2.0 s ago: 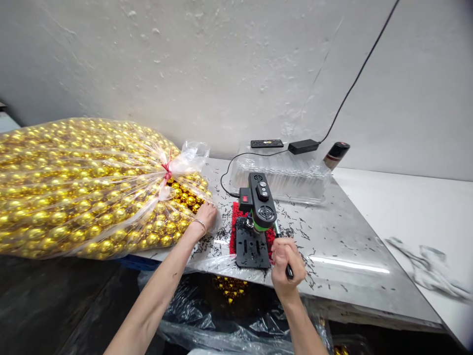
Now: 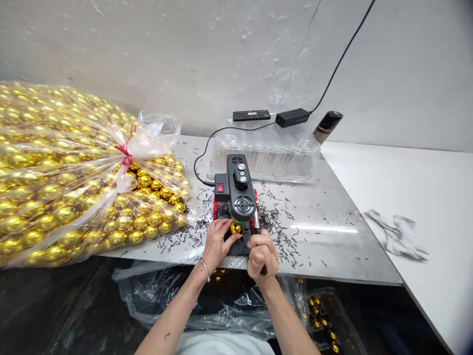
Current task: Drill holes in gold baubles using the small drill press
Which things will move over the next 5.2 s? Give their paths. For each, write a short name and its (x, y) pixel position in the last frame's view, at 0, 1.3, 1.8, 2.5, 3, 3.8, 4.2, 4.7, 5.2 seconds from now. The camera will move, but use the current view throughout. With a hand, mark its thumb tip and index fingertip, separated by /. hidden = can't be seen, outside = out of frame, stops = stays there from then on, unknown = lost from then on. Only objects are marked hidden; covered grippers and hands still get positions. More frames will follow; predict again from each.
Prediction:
drill press lever with black grip: (263, 268) (272, 267) (272, 268) (269, 268) (268, 269) (262, 267) (279, 263) (271, 266) (270, 266)
gold bauble: hidden hidden (174, 205) (226, 227) (235, 227) (237, 229) (233, 231) hidden hidden
left hand: (238, 232)/(236, 227) (187, 206)/(190, 209) (182, 209)/(183, 195) (231, 229)/(227, 219) (238, 231)/(236, 221) (240, 233)/(237, 222) (239, 238)/(236, 225) (192, 217)/(198, 213) unknown
right hand: (258, 255)/(250, 260) (261, 240)/(255, 256) (260, 243)/(254, 261) (260, 244)/(253, 261) (258, 245)/(253, 260) (258, 255)/(249, 257) (265, 240)/(259, 258) (260, 242)/(254, 258) (259, 243)/(254, 259)

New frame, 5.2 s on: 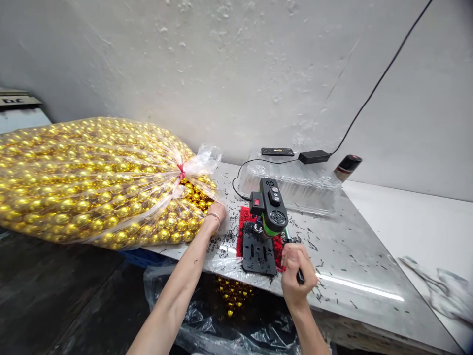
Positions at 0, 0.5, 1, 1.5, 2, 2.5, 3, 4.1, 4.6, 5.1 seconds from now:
drill press lever with black grip: (299, 275) (298, 276) (297, 277) (291, 280) (289, 278) (302, 275) (300, 275) (297, 277) (296, 279) (291, 282)
gold bauble: hidden (231, 228) (255, 245) (260, 246) (260, 245) (249, 296) hidden hidden hidden hidden
right hand: (289, 253)/(284, 268) (288, 254)/(283, 269) (288, 256)/(282, 270) (285, 263)/(278, 273) (285, 263)/(276, 271) (293, 251)/(285, 265) (290, 253)/(284, 268) (288, 256)/(282, 269) (287, 259)/(281, 272) (287, 268)/(277, 274)

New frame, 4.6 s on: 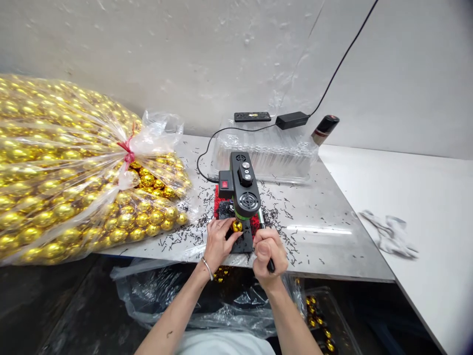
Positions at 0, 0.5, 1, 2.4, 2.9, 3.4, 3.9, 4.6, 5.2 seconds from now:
gold bauble: hidden hidden hidden hidden (197, 224) (233, 227) (236, 225) (236, 226) hidden
left hand: (238, 230)/(236, 221) (239, 231)/(237, 221) (237, 230)/(235, 220) (193, 201)/(197, 200) (201, 229)/(200, 214) (235, 230)/(235, 220) (237, 230)/(236, 221) (238, 228)/(237, 219) (191, 218)/(196, 212)

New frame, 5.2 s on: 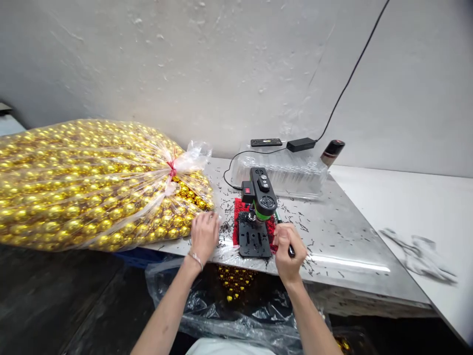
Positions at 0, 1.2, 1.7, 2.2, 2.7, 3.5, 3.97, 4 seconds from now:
drill press lever with black grip: (290, 250) (290, 254) (289, 255) (284, 260) (297, 247) (290, 253) stops
left hand: (218, 222)/(221, 218) (252, 234)/(249, 226) (258, 236)/(256, 228) (258, 237)/(256, 229) (257, 238)/(254, 229) (212, 211)/(216, 211) (230, 227)/(229, 224) (233, 229)/(231, 228)
right hand: (281, 232)/(277, 247) (281, 235)/(276, 249) (280, 238)/(275, 249) (280, 248)/(271, 253) (286, 229)/(280, 242) (282, 235)/(275, 248) stops

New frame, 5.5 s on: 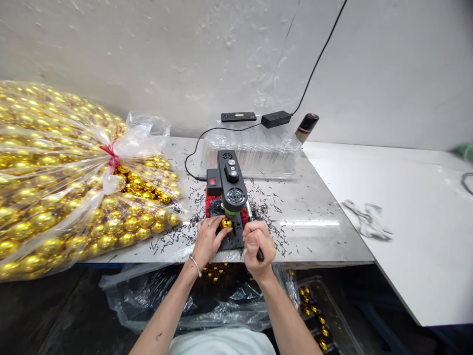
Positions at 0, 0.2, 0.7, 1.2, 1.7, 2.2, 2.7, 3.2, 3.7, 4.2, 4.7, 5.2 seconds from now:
drill press lever with black grip: (259, 253) (259, 254) (255, 255) (260, 254) (264, 248) (261, 249) (261, 252) (260, 253) (260, 253) (256, 254) (268, 244) (263, 250)
gold bauble: (226, 223) (228, 222) (228, 223) (228, 223) (215, 303) hidden hidden hidden hidden hidden hidden hidden
gold bauble: hidden hidden hidden hidden hidden hidden (187, 235) (223, 223) (229, 224) (228, 222) (223, 238) hidden
left hand: (227, 226)/(227, 218) (229, 226)/(228, 218) (230, 227)/(228, 218) (230, 225)/(228, 217) (202, 247)/(200, 232) (182, 193)/(183, 194) (188, 238)/(190, 226) (226, 226)/(223, 216) (229, 228)/(228, 219) (229, 227)/(228, 218) (227, 245)/(225, 231) (169, 204)/(173, 201)
right hand: (250, 235)/(244, 247) (250, 236)/(244, 248) (251, 243)/(242, 248) (253, 234)/(247, 246) (253, 228)/(249, 246) (253, 230)/(246, 247) (251, 233)/(247, 248) (249, 234)/(246, 249) (250, 236)/(245, 247) (250, 243)/(242, 247) (255, 224)/(249, 240) (252, 229)/(246, 247)

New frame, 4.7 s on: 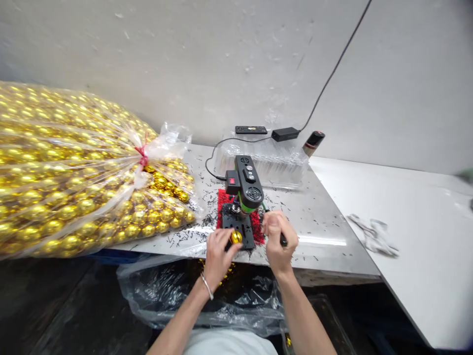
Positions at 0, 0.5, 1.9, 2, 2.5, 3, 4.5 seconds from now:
drill press lever with black grip: (282, 239) (276, 246) (273, 249) (273, 248) (273, 249) (273, 249) (267, 252)
left hand: (239, 244)/(237, 231) (188, 202)/(191, 200) (239, 229)/(238, 220) (240, 228)/(238, 220) (240, 229)/(239, 219) (233, 229)/(234, 221) (242, 230)/(239, 220)
right hand: (272, 221)/(265, 235) (267, 227)/(261, 243) (263, 232)/(259, 243) (264, 231)/(260, 242) (264, 233)/(259, 243) (264, 234)/(259, 243) (262, 241)/(255, 247)

